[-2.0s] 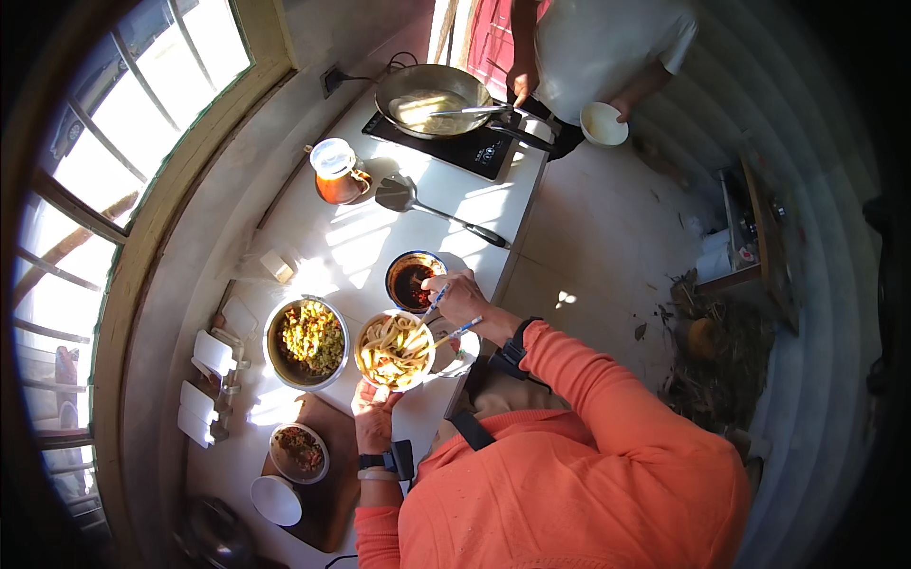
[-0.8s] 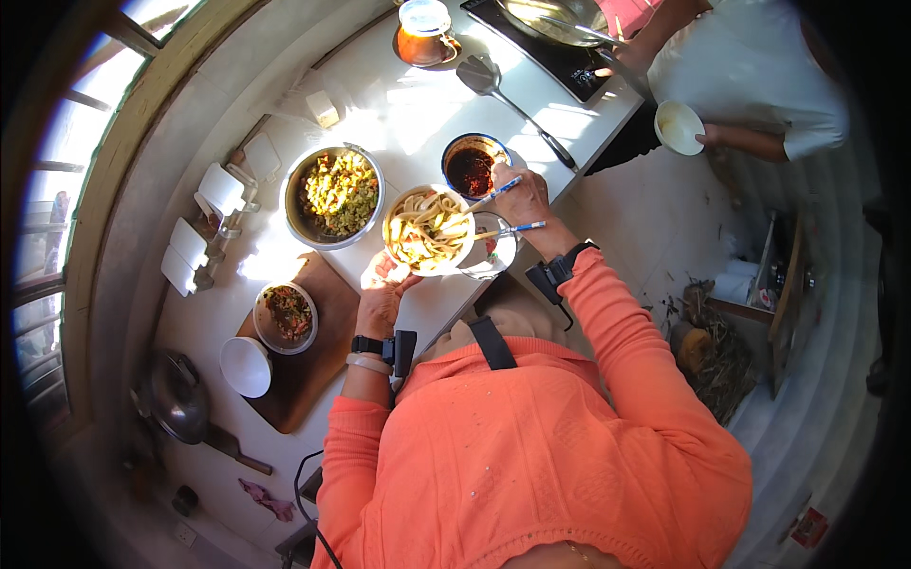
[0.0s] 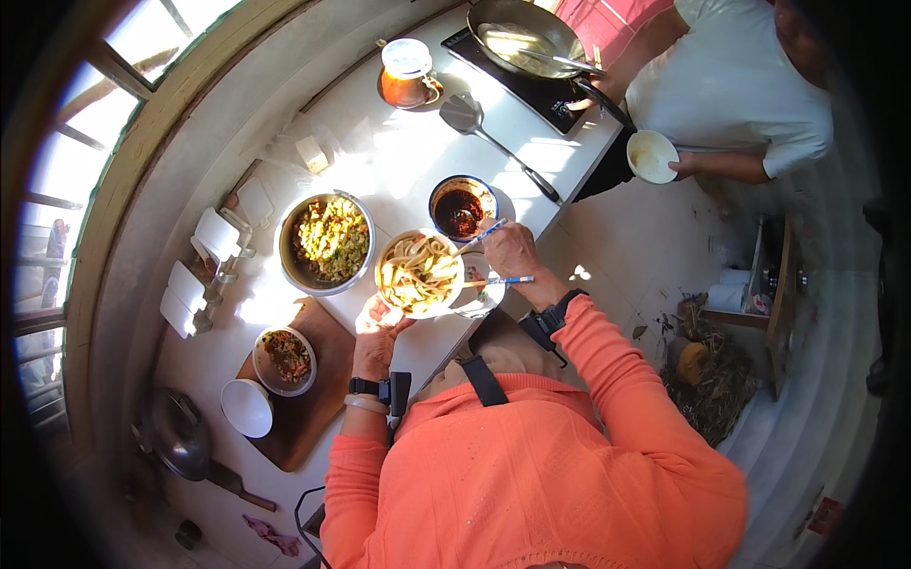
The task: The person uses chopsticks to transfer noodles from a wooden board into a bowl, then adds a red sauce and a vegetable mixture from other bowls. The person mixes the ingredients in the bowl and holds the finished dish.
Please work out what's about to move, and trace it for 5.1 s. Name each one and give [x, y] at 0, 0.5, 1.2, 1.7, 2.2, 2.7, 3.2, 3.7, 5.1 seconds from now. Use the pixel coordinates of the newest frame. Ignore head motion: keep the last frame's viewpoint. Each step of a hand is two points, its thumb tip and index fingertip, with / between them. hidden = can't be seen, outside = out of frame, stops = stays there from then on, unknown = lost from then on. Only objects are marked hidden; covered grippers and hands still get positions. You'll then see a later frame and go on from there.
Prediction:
white floral enamel plate: [478, 287] [478, 287] [478, 287] [478, 287] [478, 287] [486, 279] [519, 210] [470, 206] [470, 206]
right hand: [487, 233]/[487, 235] [483, 243]/[484, 247] [490, 231]/[488, 239] [496, 219]/[493, 212] [510, 256]/[524, 253] [515, 284]/[519, 277] [543, 224]/[547, 214] [513, 239]/[514, 221] [455, 256]/[448, 254]

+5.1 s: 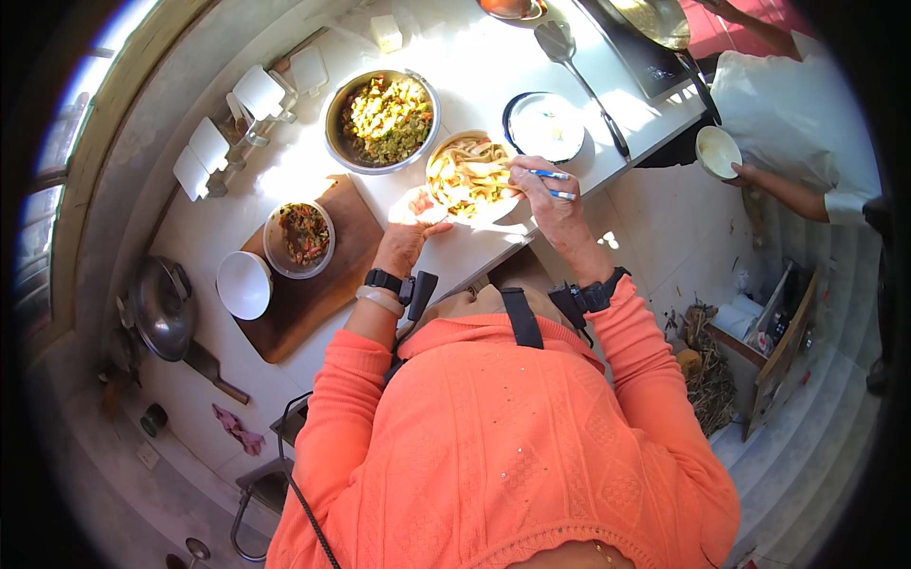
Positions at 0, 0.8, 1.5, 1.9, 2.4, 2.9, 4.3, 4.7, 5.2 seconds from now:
white bowl of noodles: [473, 178] [472, 177] [475, 177] [478, 175] [476, 176] [474, 181] [465, 214] [430, 254] [389, 296]
wooden chopsticks with blue ends: [524, 176] [542, 171] [557, 163] [744, 358] [570, 191] [549, 194] [546, 207] [527, 225] [511, 248]
left hand: [437, 206]/[437, 187] [431, 206]/[436, 187] [437, 213]/[436, 190] [437, 212]/[435, 190] [444, 209]/[440, 182] [447, 215]/[447, 195] [437, 244]/[433, 212] [418, 275]/[413, 232] [391, 305]/[381, 261]
right hand: [522, 169]/[514, 165] [562, 158]/[547, 157] [614, 146]/[588, 149] [800, 247]/[785, 266] [594, 179]/[578, 175] [569, 180]/[551, 185] [554, 195]/[538, 199] [517, 214]/[506, 211] [526, 229]/[508, 227]

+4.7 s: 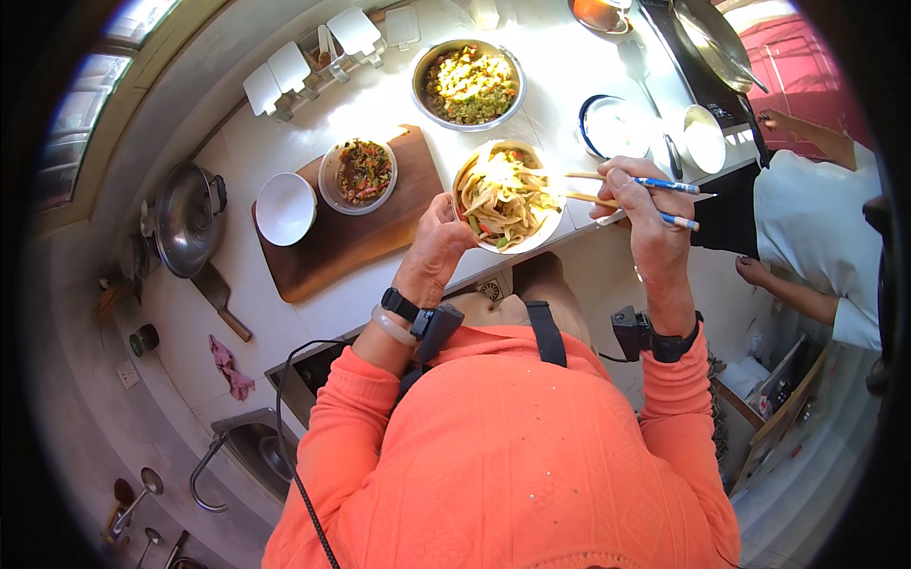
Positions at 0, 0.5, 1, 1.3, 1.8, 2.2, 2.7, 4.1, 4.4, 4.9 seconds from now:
white bowl of noodles: [508, 196] [468, 216] [486, 223] [493, 196] [497, 187] stops
wooden chopsticks with blue ends: [605, 191] [580, 217] [548, 230] [576, 229] [577, 223] [524, 216] [514, 232] [575, 208] [586, 215] [537, 202]
clear plastic tub of chopped peppers: [357, 174] [357, 174] [357, 174] [357, 174] [357, 175] [379, 173] [459, 194] [386, 173] [365, 175] [365, 178]
left hand: [474, 233]/[476, 194] [445, 252]/[442, 209] [464, 250]/[464, 218] [482, 226]/[481, 204] [370, 197]/[379, 208] [371, 204]/[371, 209] [431, 213]/[424, 226] [362, 203]/[362, 210] [352, 203]/[352, 209] [437, 231]/[435, 218]
right hand: [599, 177]/[587, 175] [599, 199]/[580, 197] [549, 230]/[539, 216] [597, 224]/[586, 211] [595, 217]/[584, 207] [545, 219]/[532, 202] [521, 239]/[513, 231] [568, 205]/[560, 197] [596, 204]/[589, 197] [535, 204]/[524, 196]

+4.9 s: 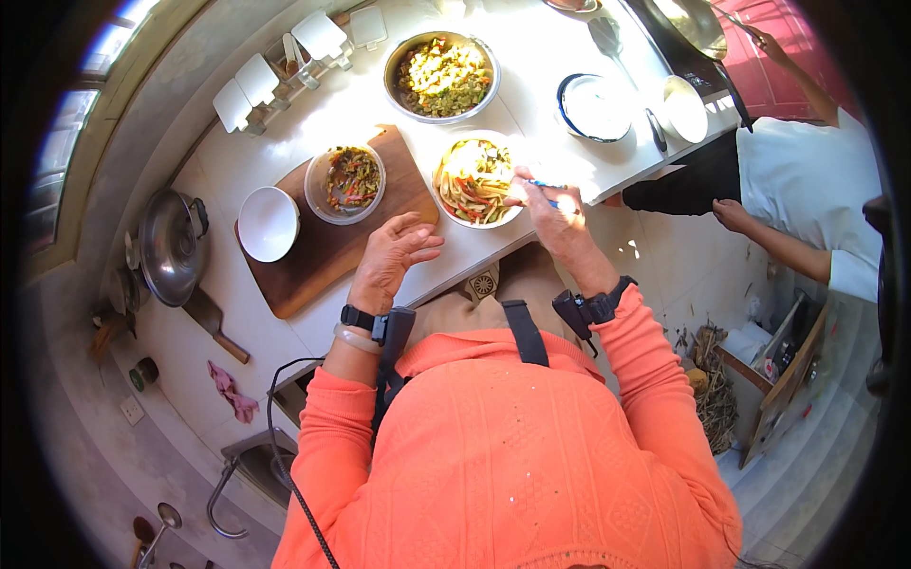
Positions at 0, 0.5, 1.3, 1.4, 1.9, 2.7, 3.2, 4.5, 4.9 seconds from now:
white bowl of noodles: [480, 178] [481, 180] [502, 199] [503, 199] [561, 244] [503, 190] stops
wooden chopsticks with blue ends: [524, 188] [537, 189] [550, 212] [548, 216] [631, 276] [600, 229] [598, 207] [763, 405] [766, 409]
left hand: [424, 229]/[421, 216] [467, 217]/[460, 181] [472, 238]/[472, 194] [473, 240]/[472, 195] [506, 271]/[509, 217] [476, 218]/[480, 199] [434, 171]/[426, 152] [417, 128]/[415, 119] [398, 140]/[399, 136]
right hand: [522, 190]/[509, 183] [539, 198]/[534, 195] [564, 210]/[556, 199] [561, 215]/[552, 203] [649, 265]/[627, 258] [610, 223]/[597, 212] [623, 199]/[607, 197] [823, 333]/[803, 347] [811, 320]/[801, 341]

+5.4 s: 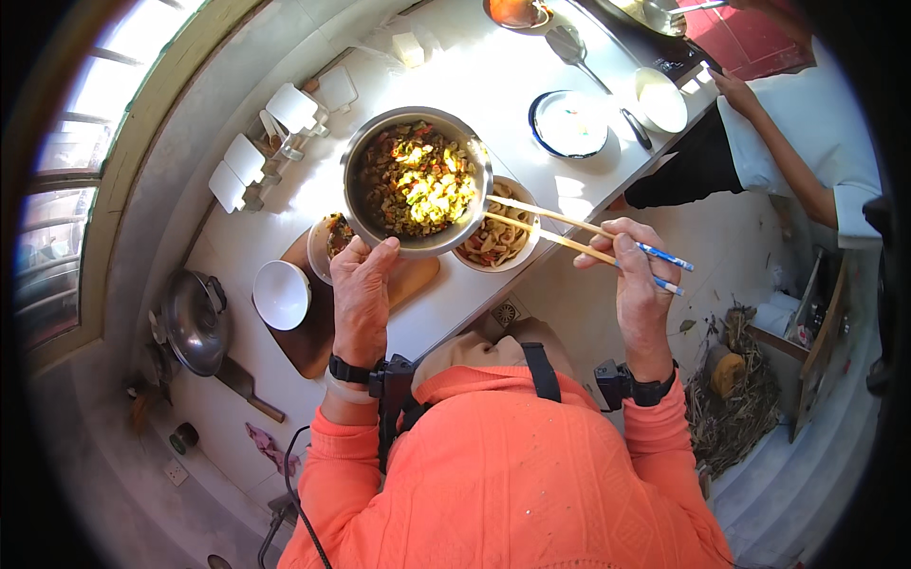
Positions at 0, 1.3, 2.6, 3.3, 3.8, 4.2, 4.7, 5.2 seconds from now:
white bowl of noodles: [497, 228] [497, 228] [497, 228] [497, 228] [497, 228] [492, 223] [492, 227] [553, 263]
wooden chopsticks with blue ends: [587, 239] [509, 231] [569, 229] [571, 239] [549, 232] [563, 222] [566, 234] [642, 272]
steel bowl of mixed vegetables: [416, 181] [417, 201] [405, 209] [412, 142] [423, 134] stops
left hand: [391, 240]/[395, 231] [389, 257]/[395, 251] [365, 258]/[369, 257] [400, 180]/[392, 177] [428, 206]/[428, 194] [467, 261]/[470, 236] [472, 265]/[471, 225] [511, 295]/[521, 248]
right hand: [627, 238]/[607, 229] [513, 237]/[503, 233] [612, 219]/[596, 220] [585, 223]/[572, 220] [562, 224]/[548, 222] [571, 219]/[560, 213] [571, 228]/[559, 224] [647, 275]/[635, 267]

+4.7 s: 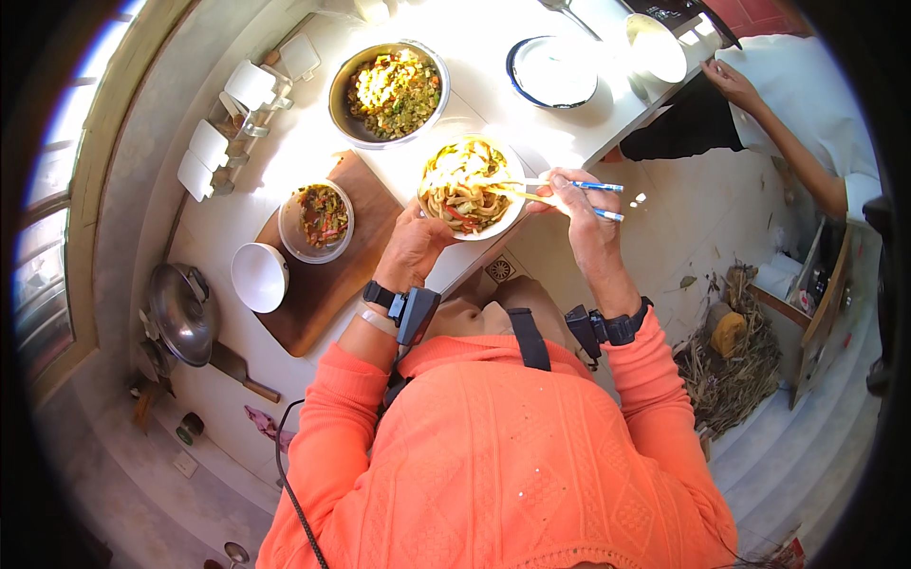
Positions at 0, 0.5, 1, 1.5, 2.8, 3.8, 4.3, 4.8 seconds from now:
white bowl of noodles: [471, 186] [545, 230] [639, 327] [698, 414] [677, 515] [721, 473] [724, 465] [717, 476]
wooden chopsticks with blue ends: [552, 192] [639, 238] [685, 357] [724, 427] [639, 568] [658, 559] [627, 513] [655, 504]
left hand: [452, 228]/[450, 185] [493, 262]/[503, 209] [566, 335]/[581, 275] [641, 403]/[660, 350] [677, 492]/[671, 471] [729, 458]/[724, 443] [725, 467]/[730, 442] [713, 481]/[720, 453]
right hand: [558, 185]/[544, 181] [644, 241]/[630, 231] [692, 355]/[682, 342] [730, 429]/[729, 419] outside outside/[662, 564] [632, 513]/[632, 509] [661, 503]/[660, 498]

